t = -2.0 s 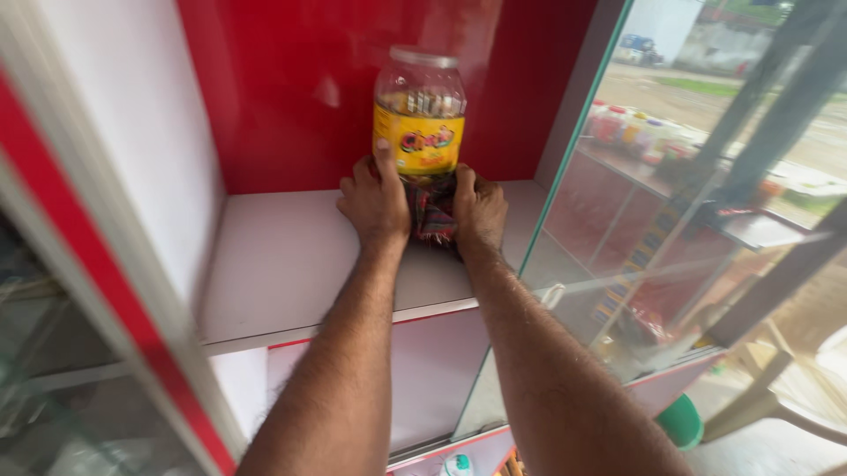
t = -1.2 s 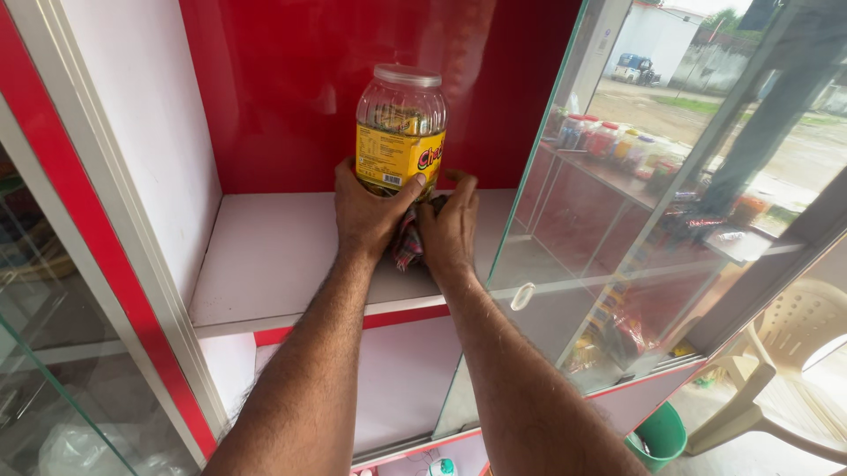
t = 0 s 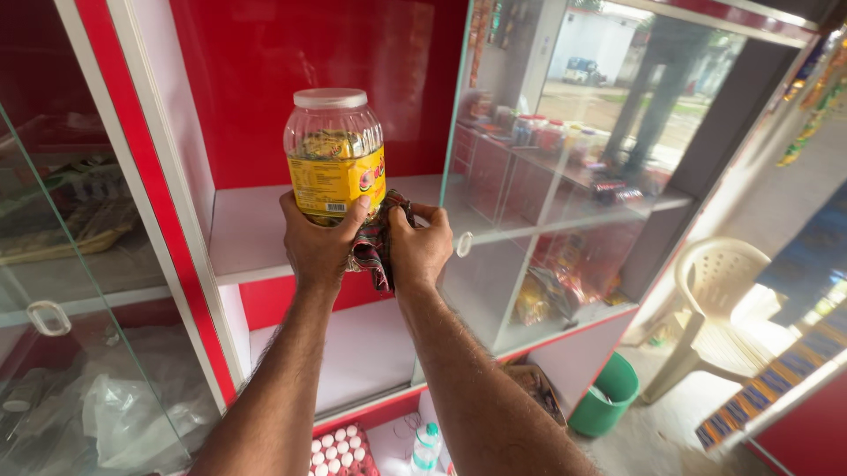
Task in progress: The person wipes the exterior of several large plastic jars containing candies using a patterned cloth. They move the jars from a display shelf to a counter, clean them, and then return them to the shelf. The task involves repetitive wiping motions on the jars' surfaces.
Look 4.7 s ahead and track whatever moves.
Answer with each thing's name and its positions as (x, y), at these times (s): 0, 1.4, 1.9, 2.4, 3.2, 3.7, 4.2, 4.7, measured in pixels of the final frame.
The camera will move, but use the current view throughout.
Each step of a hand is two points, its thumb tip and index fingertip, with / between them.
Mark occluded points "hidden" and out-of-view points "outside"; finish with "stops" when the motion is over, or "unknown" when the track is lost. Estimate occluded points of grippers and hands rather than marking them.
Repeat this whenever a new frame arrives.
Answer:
clear candy jar with yellow label: (337, 175) outside outside outside outside outside outside outside
dark patterned cloth: (377, 245) outside outside outside outside outside outside outside
left hand: (366, 200)/(315, 190) outside outside outside outside outside outside outside
right hand: (399, 212)/(412, 210) outside outside outside outside outside outside outside

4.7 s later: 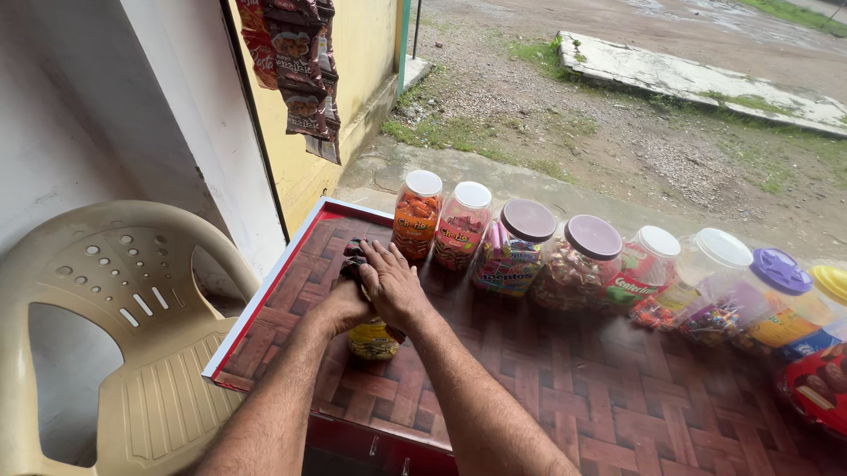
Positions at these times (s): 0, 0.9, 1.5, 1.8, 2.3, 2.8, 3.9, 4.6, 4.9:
clear candy jar with yellow label: (372, 320) (371, 324) (371, 324) (371, 319) (361, 291) (368, 304) stops
dark patterned cloth: (356, 260) (365, 261) (365, 259) (366, 255) (355, 232) (362, 240) stops
left hand: (387, 309)/(381, 289) (372, 309)/(373, 284) (374, 309)/(374, 272) (373, 303)/(362, 253) (352, 265)/(340, 228) (379, 300)/(347, 240) (373, 290)/(357, 240) stops
right hand: (363, 274)/(363, 249) (369, 280)/(373, 247) (370, 270)/(372, 242) (370, 264)/(372, 238) (363, 261)/(357, 230) (358, 249)/(370, 225) (364, 254)/(364, 229) (359, 254)/(366, 241) (357, 256)/(362, 237)

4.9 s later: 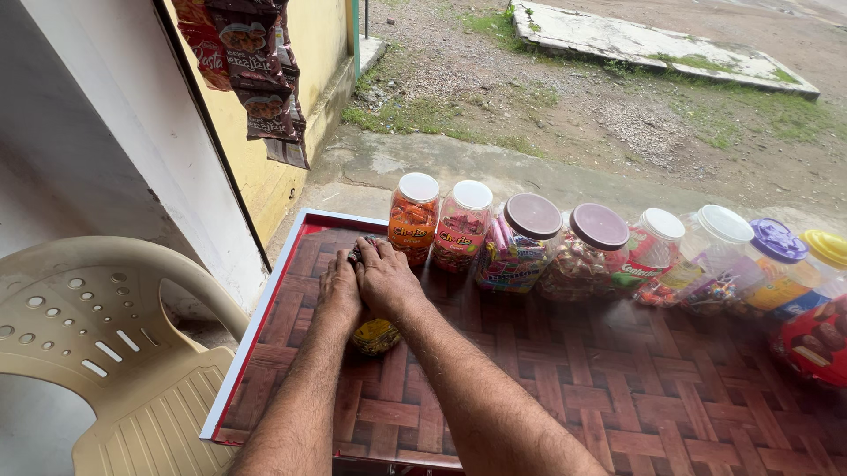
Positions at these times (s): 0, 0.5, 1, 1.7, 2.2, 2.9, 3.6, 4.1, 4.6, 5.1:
clear candy jar with yellow label: (373, 317) (373, 318) (369, 316) (371, 284) (366, 288) (339, 289) (337, 282) stops
dark patterned cloth: (357, 255) (363, 255) (353, 254) (355, 225) (346, 230) (299, 242) (366, 281) stops
left hand: (381, 306)/(352, 252) (370, 290)/(357, 252) (370, 291)/(351, 245) (358, 271)/(339, 217) (369, 262)/(336, 223) (315, 238)/(302, 240) (313, 235)/(309, 246) (316, 229)/(309, 241) stops
right hand: (357, 271)/(359, 249) (360, 278)/(362, 248) (355, 269)/(355, 243) (363, 238)/(357, 206) (352, 238)/(345, 213) (318, 230)/(314, 237) (363, 249)/(360, 261) stops

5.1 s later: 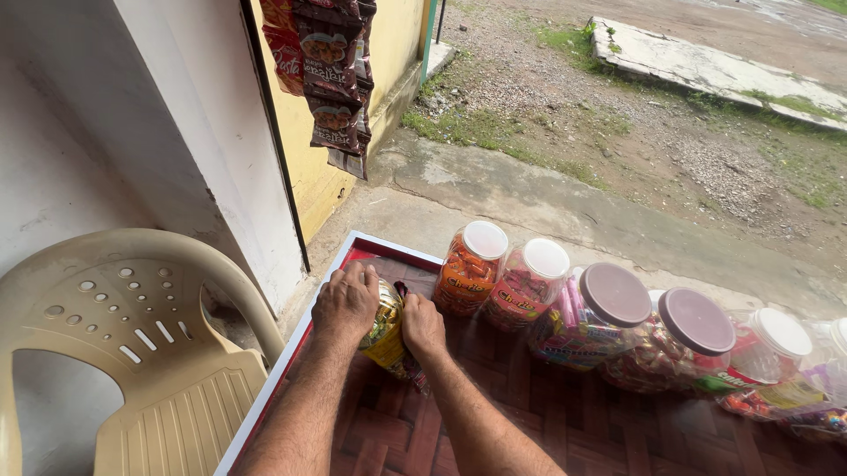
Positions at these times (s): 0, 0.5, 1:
dark patterned cloth: (410, 341) (398, 293) (403, 286)
left hand: (369, 266)/(359, 277) (377, 271)/(360, 269) (390, 280)/(359, 263)
right hand: (412, 293)/(404, 305) (412, 286)/(404, 285) (417, 277)/(408, 275)

